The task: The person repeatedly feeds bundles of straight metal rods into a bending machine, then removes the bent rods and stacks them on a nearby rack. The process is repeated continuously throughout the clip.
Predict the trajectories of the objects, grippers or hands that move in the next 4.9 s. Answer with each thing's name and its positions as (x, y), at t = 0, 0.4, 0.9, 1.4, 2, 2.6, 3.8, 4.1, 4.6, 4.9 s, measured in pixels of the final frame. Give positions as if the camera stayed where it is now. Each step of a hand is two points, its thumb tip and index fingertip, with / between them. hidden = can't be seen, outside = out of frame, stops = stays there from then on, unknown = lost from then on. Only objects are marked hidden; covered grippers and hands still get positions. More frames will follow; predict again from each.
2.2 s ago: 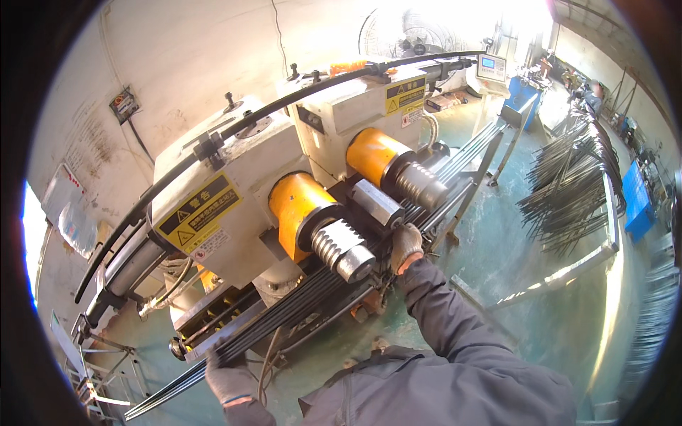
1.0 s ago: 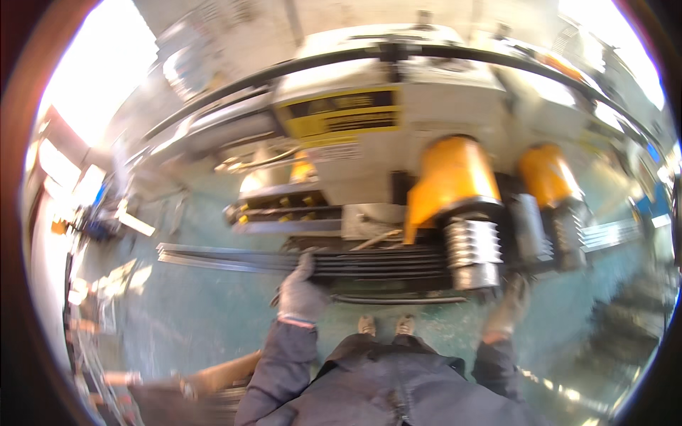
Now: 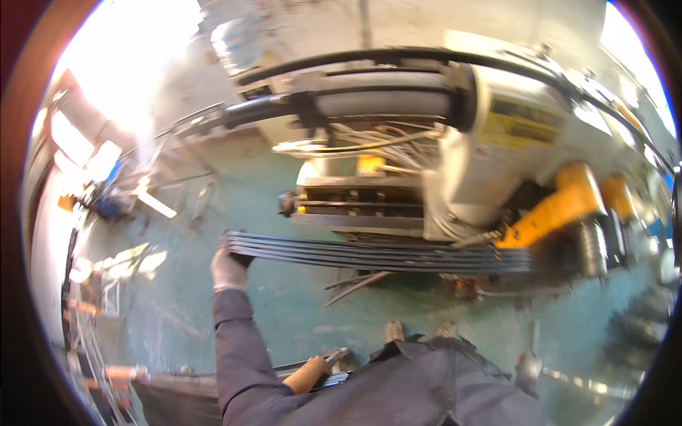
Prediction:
bundle of dark metal rods: (559, 259) (557, 264) (590, 255) (590, 255) (590, 255) (610, 256) (580, 249) stops
left hand: (221, 236)/(228, 227) (212, 239)/(225, 228) (305, 281)/(318, 275) (402, 266)/(404, 268) (425, 279)/(421, 265) (437, 242)/(433, 229) (657, 128)/(651, 108) (653, 129)/(648, 108) (651, 124)/(644, 100) (658, 132)/(649, 105)
right hand: (527, 351)/(522, 356) (514, 334)/(509, 339) (518, 319)/(517, 324) (531, 326)/(528, 331) (568, 309)/(563, 307) (593, 280)/(586, 275) (601, 235)/(594, 230) stops

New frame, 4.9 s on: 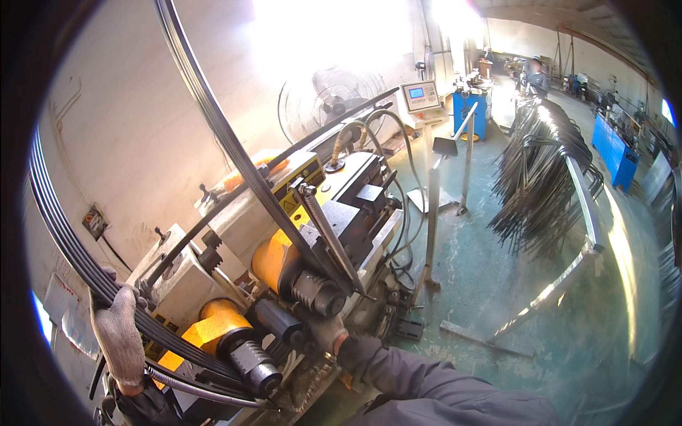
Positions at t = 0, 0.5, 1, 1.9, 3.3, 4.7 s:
left hand: (123, 289)/(117, 274) (97, 268)/(94, 263) (120, 305)/(113, 294) (129, 319)/(125, 300) unknown
right hand: (298, 310)/(298, 308) (302, 318)/(302, 305) (308, 320)/(304, 316) (328, 322)/(311, 310) unknown

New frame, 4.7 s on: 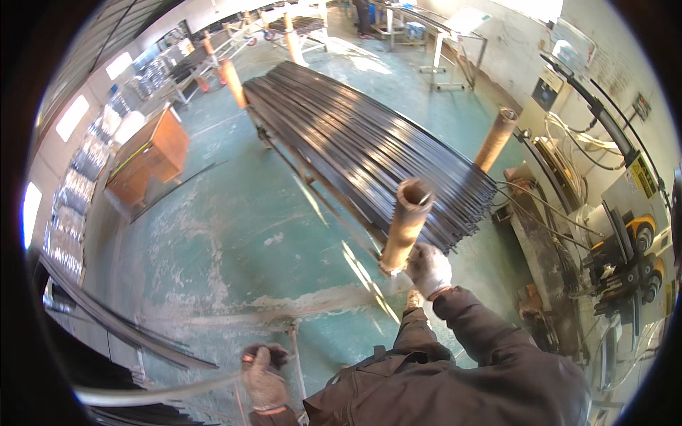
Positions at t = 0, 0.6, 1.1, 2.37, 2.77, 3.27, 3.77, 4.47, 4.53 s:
bundle of dark metal rods: hidden (362, 173) (376, 160) (603, 269) (625, 262) (629, 266) (623, 275) stops
left hand: (262, 350)/(264, 347) (409, 248)/(409, 252) (437, 251)/(431, 256) (584, 164)/(582, 165) (597, 143)/(595, 144) (583, 156)/(584, 164) (582, 153)/(585, 160) (586, 160)/(588, 167) (584, 156)/(584, 162)
right hand: (409, 267)/(418, 245) (415, 239)/(423, 234) (434, 229)/(439, 228) (602, 349)/(605, 347) (626, 321)/(623, 319) (636, 292)/(636, 288) (629, 298)/(623, 289) (629, 291)/(626, 288) (629, 290)/(625, 288)

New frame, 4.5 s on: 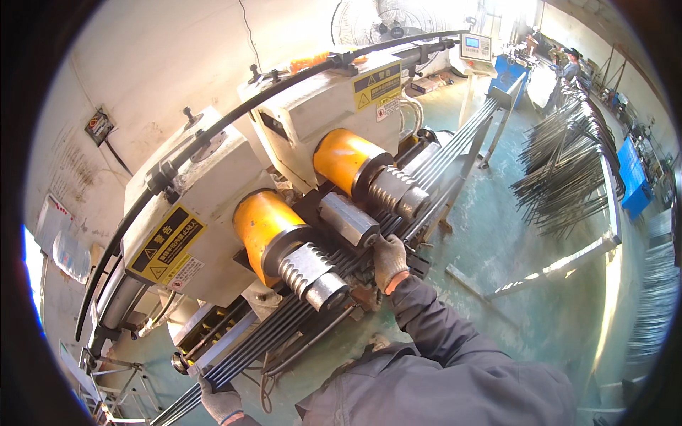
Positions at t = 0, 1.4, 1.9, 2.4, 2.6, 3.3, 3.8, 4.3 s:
bundle of dark metal rods: (360, 256) (320, 290) (384, 264) (384, 264) (384, 264) (355, 248) (347, 252) (356, 249)
left hand: (195, 376)/(201, 366) (155, 424)/(156, 416) outside (257, 400)/(259, 390) (247, 391)/(249, 382) (207, 391)/(205, 370) (141, 381)/(144, 367) (98, 300)/(93, 279)
right hand: (374, 228)/(371, 240) (437, 333)/(441, 337) (394, 317)/(398, 320) (420, 298)/(415, 293) (408, 297)/(409, 295) (387, 237)/(379, 235) (378, 221)/(368, 224) (366, 215)/(362, 208)

